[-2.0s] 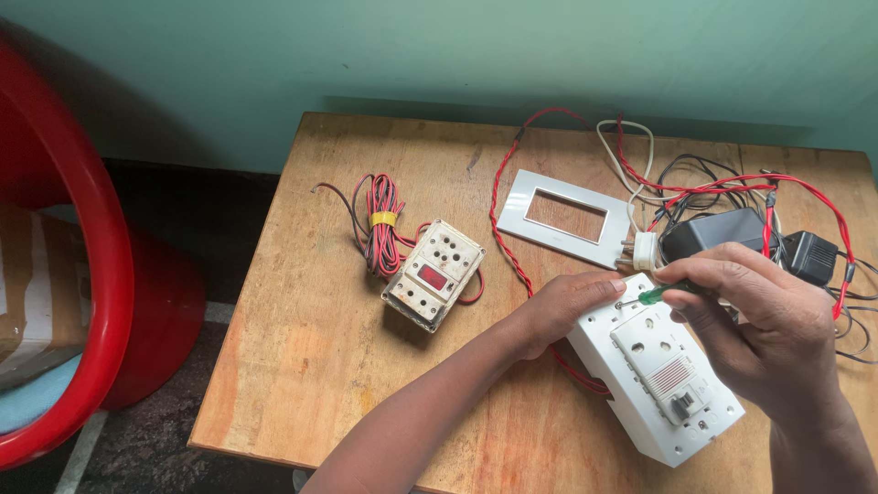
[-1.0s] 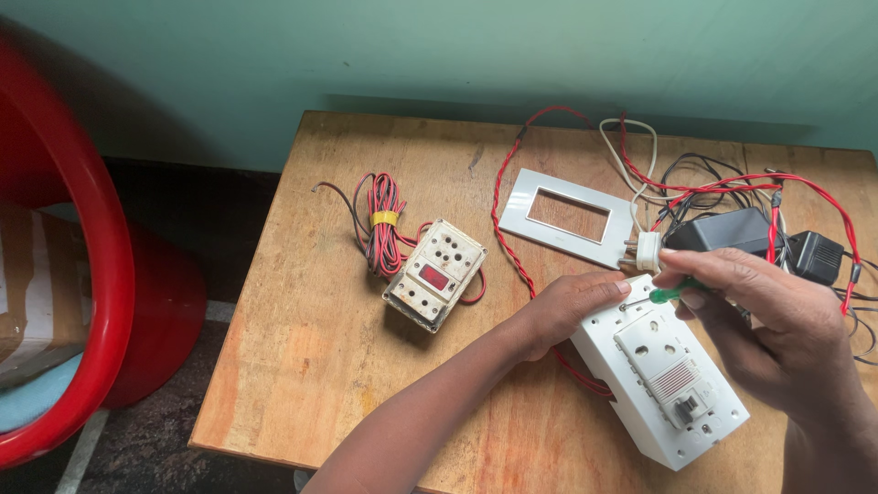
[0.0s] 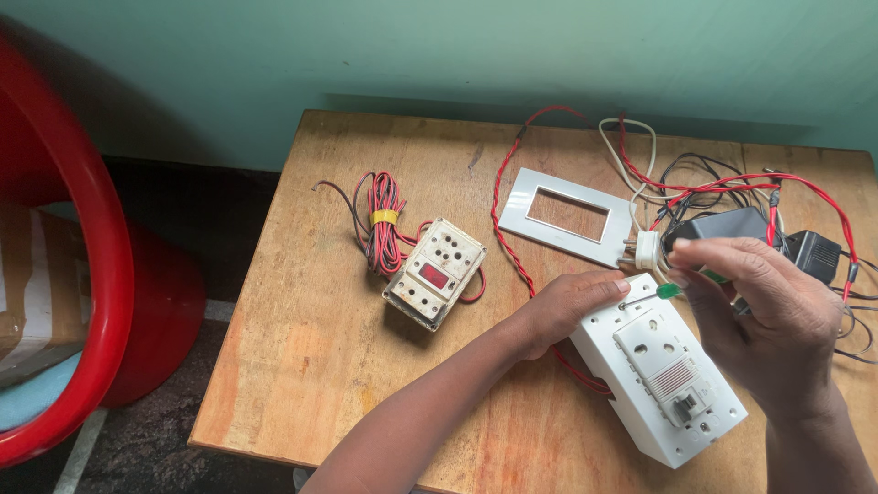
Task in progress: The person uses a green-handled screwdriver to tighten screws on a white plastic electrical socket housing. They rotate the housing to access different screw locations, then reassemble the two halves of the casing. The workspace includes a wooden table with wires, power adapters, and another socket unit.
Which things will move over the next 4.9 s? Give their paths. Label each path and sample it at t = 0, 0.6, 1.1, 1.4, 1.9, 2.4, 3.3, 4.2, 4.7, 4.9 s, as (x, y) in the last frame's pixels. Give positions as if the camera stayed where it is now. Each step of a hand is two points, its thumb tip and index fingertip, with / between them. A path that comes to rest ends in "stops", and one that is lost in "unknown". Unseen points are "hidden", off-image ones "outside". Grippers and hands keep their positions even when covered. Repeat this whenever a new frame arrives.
right hand: (682, 270)/(691, 254) (672, 281)/(691, 249) (680, 276)/(693, 242) (709, 273)/(707, 249) (700, 284)/(694, 252) (702, 297)/(690, 255) (672, 298)/(682, 262) (696, 297)/(683, 257) (684, 298)/(681, 246) (697, 289)/(682, 254)

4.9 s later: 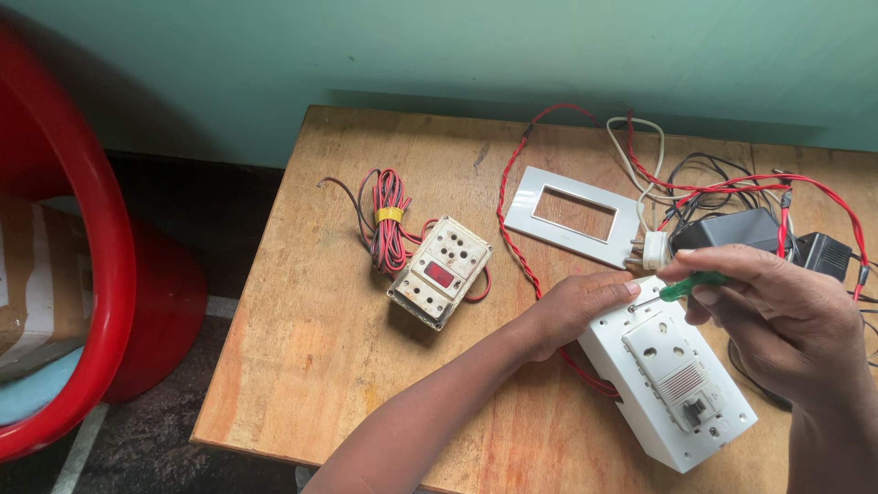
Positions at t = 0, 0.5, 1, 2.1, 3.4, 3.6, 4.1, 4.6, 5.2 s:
green-handled screwdriver: (678, 290) (681, 288) (687, 290) (698, 295) (690, 294) (690, 294) (691, 295) (684, 299) (669, 295)
right hand: (706, 291)/(690, 255) (696, 293)/(689, 250) (692, 301)/(696, 248) (731, 278)/(745, 254) (711, 281)/(725, 263) (711, 278)/(723, 263) (711, 281)/(725, 265) (716, 292)/(705, 267) (694, 278)/(685, 268)

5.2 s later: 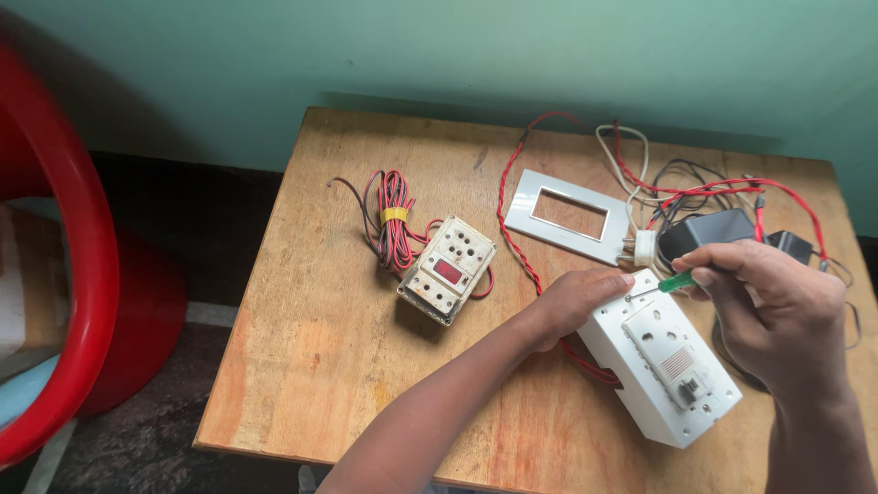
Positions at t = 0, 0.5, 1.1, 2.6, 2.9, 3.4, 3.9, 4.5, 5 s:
green-handled screwdriver: (675, 283) (665, 301) (657, 320) (646, 300) (657, 295) (649, 298) (729, 345) (783, 374) (790, 374)
left hand: (627, 281)/(638, 288) (622, 284)/(635, 293) (626, 286)/(639, 296) (629, 281)/(635, 301) (630, 281)/(634, 303) (631, 279)/(638, 297) (624, 284)/(634, 296) (626, 299)/(632, 275) (628, 297)/(629, 272)
right hand: (697, 267)/(689, 258) (684, 275)/(688, 281) (649, 327)/(673, 317) (654, 308)/(668, 302) (665, 295)/(673, 298) (650, 309)/(650, 301) (736, 361)/(726, 336) (819, 379)/(823, 347) (801, 372)/(823, 352)

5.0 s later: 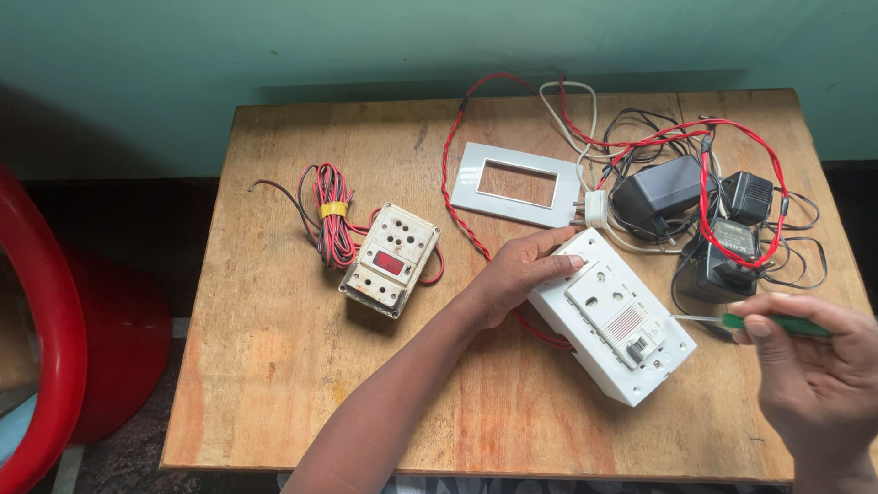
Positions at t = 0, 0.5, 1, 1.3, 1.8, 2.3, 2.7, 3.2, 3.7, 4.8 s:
green-handled screwdriver: (748, 322) (758, 333) (735, 328) (738, 319) (708, 316) (758, 342) (733, 345) (744, 324) (744, 322) (789, 322)
right hand: (758, 320)/(780, 296) (769, 320)/(784, 312) (747, 324)/(769, 308) (753, 322)/(778, 302) (724, 320)/(746, 294) (773, 320)/(790, 300) (747, 349)/(737, 327) (750, 326)/(758, 309) (774, 327)/(765, 297) (793, 312)/(804, 309)

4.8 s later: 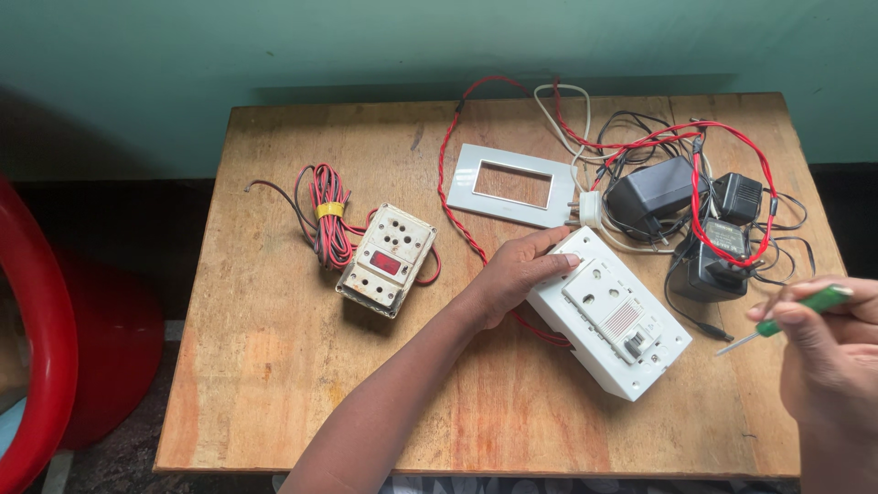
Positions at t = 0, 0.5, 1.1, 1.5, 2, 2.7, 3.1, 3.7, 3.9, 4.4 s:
green-handled screwdriver: (781, 321) (737, 316) (738, 322) (735, 326) (726, 338) (726, 331) (733, 325) (769, 342) (767, 382) (710, 388)
right hand: (784, 311)/(795, 308) (735, 314)/(741, 294) (749, 319)/(763, 302) (748, 320)/(765, 302) (742, 349)/(735, 317) (746, 329)/(745, 304) (729, 317)/(736, 299) (772, 319)/(789, 319) (771, 364)/(787, 349) (679, 381)/(708, 361)

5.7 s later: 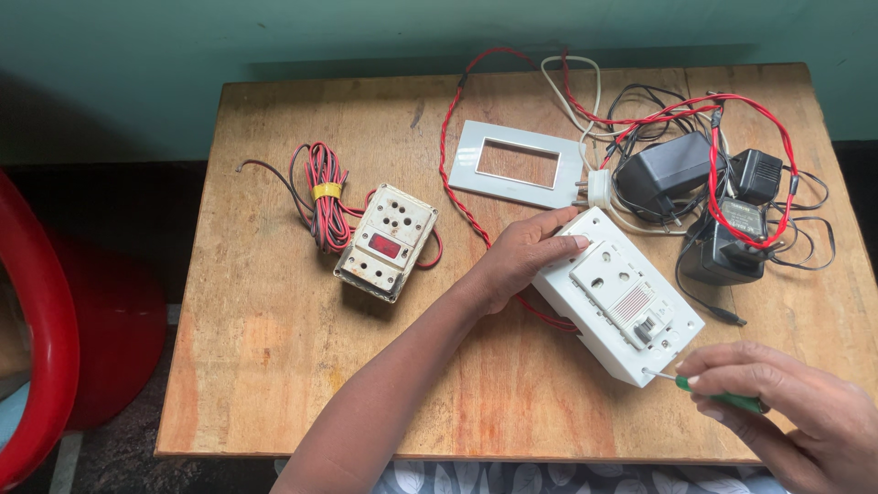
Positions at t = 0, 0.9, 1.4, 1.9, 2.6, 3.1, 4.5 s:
white plastic socket housing: (617, 298) (547, 216) (549, 213) stops
green-handled screwdriver: (700, 388) (610, 309) (620, 313) (617, 299) (619, 301) (617, 303) (630, 306)
left hand: (581, 244)/(590, 219) (522, 202)/(480, 140) (528, 204)/(474, 136) (532, 199)/(480, 130) (535, 200)/(486, 130) stops
right hand: (710, 410)/(696, 382) (612, 325)/(614, 306) (618, 323)/(643, 310) (639, 316)/(636, 303) (627, 307)/(639, 296) (627, 310)/(630, 297) (637, 313)/(658, 290)

